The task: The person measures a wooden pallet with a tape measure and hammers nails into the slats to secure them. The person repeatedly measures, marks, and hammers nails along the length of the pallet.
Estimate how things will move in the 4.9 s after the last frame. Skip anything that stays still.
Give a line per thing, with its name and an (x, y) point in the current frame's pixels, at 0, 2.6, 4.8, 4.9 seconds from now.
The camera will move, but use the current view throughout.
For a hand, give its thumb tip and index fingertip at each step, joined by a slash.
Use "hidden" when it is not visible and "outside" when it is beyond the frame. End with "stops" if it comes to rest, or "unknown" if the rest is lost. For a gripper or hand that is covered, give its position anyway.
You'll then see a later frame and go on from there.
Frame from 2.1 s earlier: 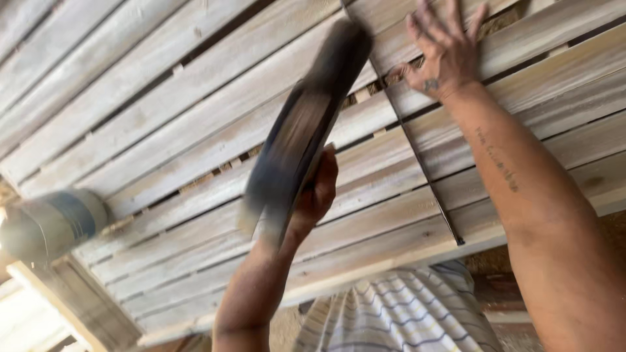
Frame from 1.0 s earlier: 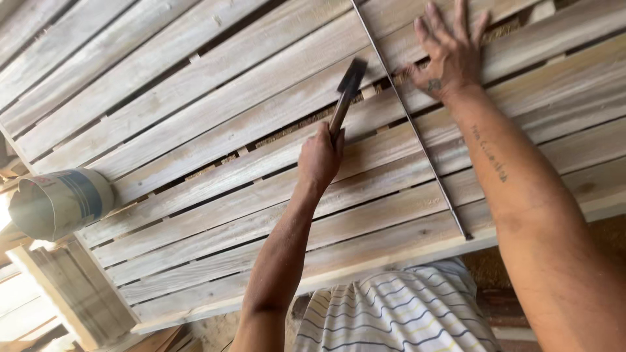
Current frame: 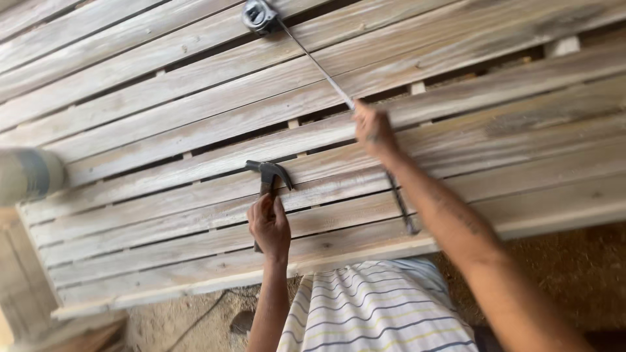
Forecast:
claw hammer with wooden handle: (268, 186) (255, 204) stops
tape measure: (260, 17) (449, 75) (475, 91) (474, 91)
left hand: (277, 199)/(270, 195) (441, 46)/(443, 45) (457, 46)/(454, 49) (455, 52)/(456, 54)
right hand: (359, 116)/(355, 101) (463, 138)/(467, 130) (484, 89)/(486, 64) (482, 89)/(474, 74)

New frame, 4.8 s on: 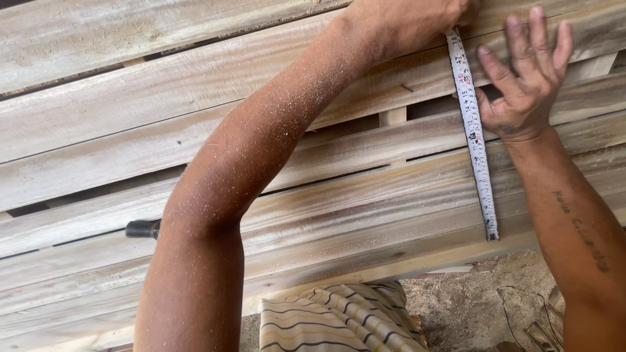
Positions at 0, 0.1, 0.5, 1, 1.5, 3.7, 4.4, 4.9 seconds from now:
claw hammer with wooden handle: (145, 229) (145, 229) (145, 229) (145, 229) (145, 229) (386, 108) (368, 107) (306, 163)
tape measure: (471, 127) (471, 133) outside outside outside stops
left hand: (451, 7)/(445, 8) (447, 20)/(446, 22) (408, 27)/(428, 14) (412, 50)/(411, 38) (409, 55)/(413, 41) (359, 172)/(342, 160) (348, 168)/(326, 162) (293, 191)/(280, 188)
right hand: (467, 80)/(480, 42) (464, 78)/(460, 55) (429, 174)/(439, 166) (412, 194)/(414, 193) (410, 199)/(414, 197) unknown

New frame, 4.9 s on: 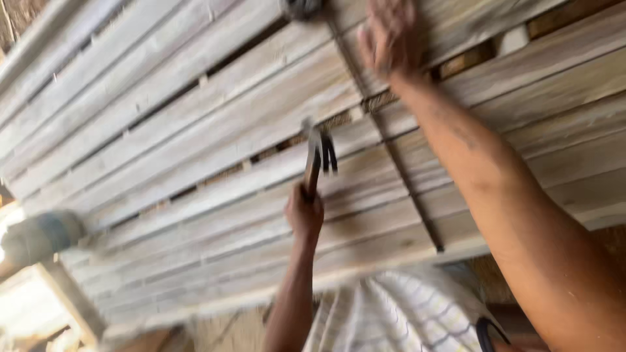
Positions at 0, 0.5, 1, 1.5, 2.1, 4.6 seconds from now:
claw hammer with wooden handle: (315, 161) (322, 194) (322, 194) (322, 194) (322, 194) (492, 20)
tape measure: (303, 8) outside outside outside outside outside
left hand: (317, 189)/(308, 188) (301, 77)/(294, 43) outside outside outside (497, 67)/(483, 59)

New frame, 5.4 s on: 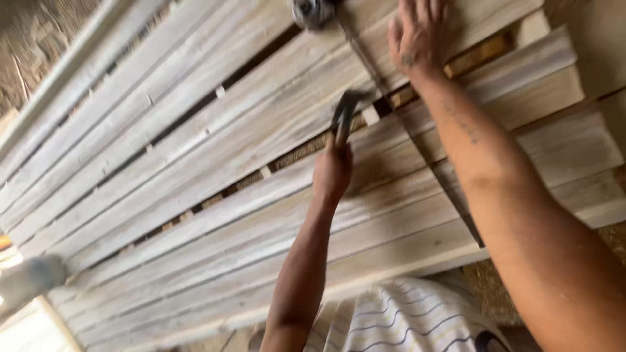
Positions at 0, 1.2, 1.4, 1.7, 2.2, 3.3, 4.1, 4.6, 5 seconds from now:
claw hammer with wooden handle: (342, 119) (337, 186) stops
tape measure: (313, 12) outside outside (548, 58) (552, 65) (541, 35) (554, 65) (525, 4) (526, 3)
left hand: (347, 151)/(336, 147) outside outside outside outside outside outside outside outside

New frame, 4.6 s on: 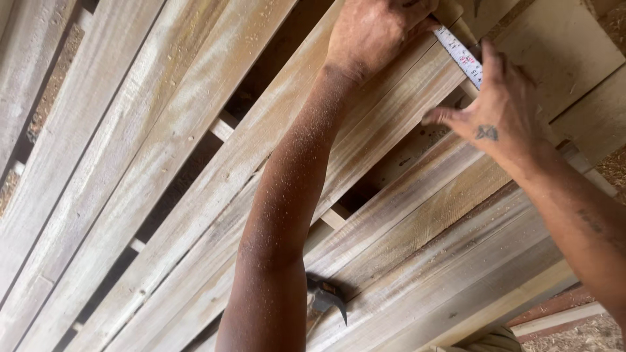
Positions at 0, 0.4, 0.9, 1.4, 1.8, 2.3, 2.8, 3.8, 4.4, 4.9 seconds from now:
claw hammer with wooden handle: (324, 299) (324, 299) (311, 301) (372, 240) (374, 193) (356, 162) (469, 57) (485, 140) (478, 116) (457, 76)
tape measure: (458, 54) (458, 51) (479, 47) stops
left hand: (431, 30)/(429, 1) (428, 26)/(427, 4) (324, 290)/(292, 286) (364, 248)/(349, 233) (369, 216)/(353, 189) (370, 177)/(354, 166) (465, 114)/(438, 93) (468, 180)/(438, 157) (474, 129)/(451, 119) (438, 122)/(412, 116)
right hand: (428, 116)/(489, 44) (426, 117)/(491, 49) (419, 113)/(479, 46) (411, 110)/(472, 37) (409, 106)/(472, 39) (403, 105)/(465, 45) (429, 64)/(464, 34) (407, 107)/(450, 69) (416, 107)/(434, 79) (416, 100)/(439, 72)

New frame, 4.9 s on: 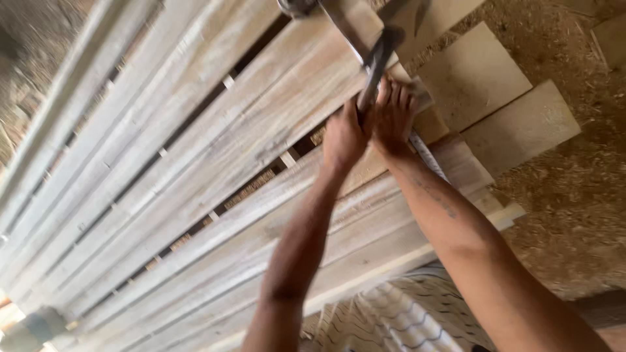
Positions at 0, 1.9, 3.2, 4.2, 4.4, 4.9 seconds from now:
claw hammer with wooden handle: (376, 73) outside outside outside outside outside
tape measure: (298, 7) (223, 226) outside (118, 345) (86, 292) (64, 300)
left hand: (372, 107)/(359, 102) outside outside outside outside outside
right hand: (368, 93)/(384, 75) (229, 166)/(239, 149) outside (131, 344)/(129, 324) (107, 286)/(91, 275) (52, 314)/(52, 311)

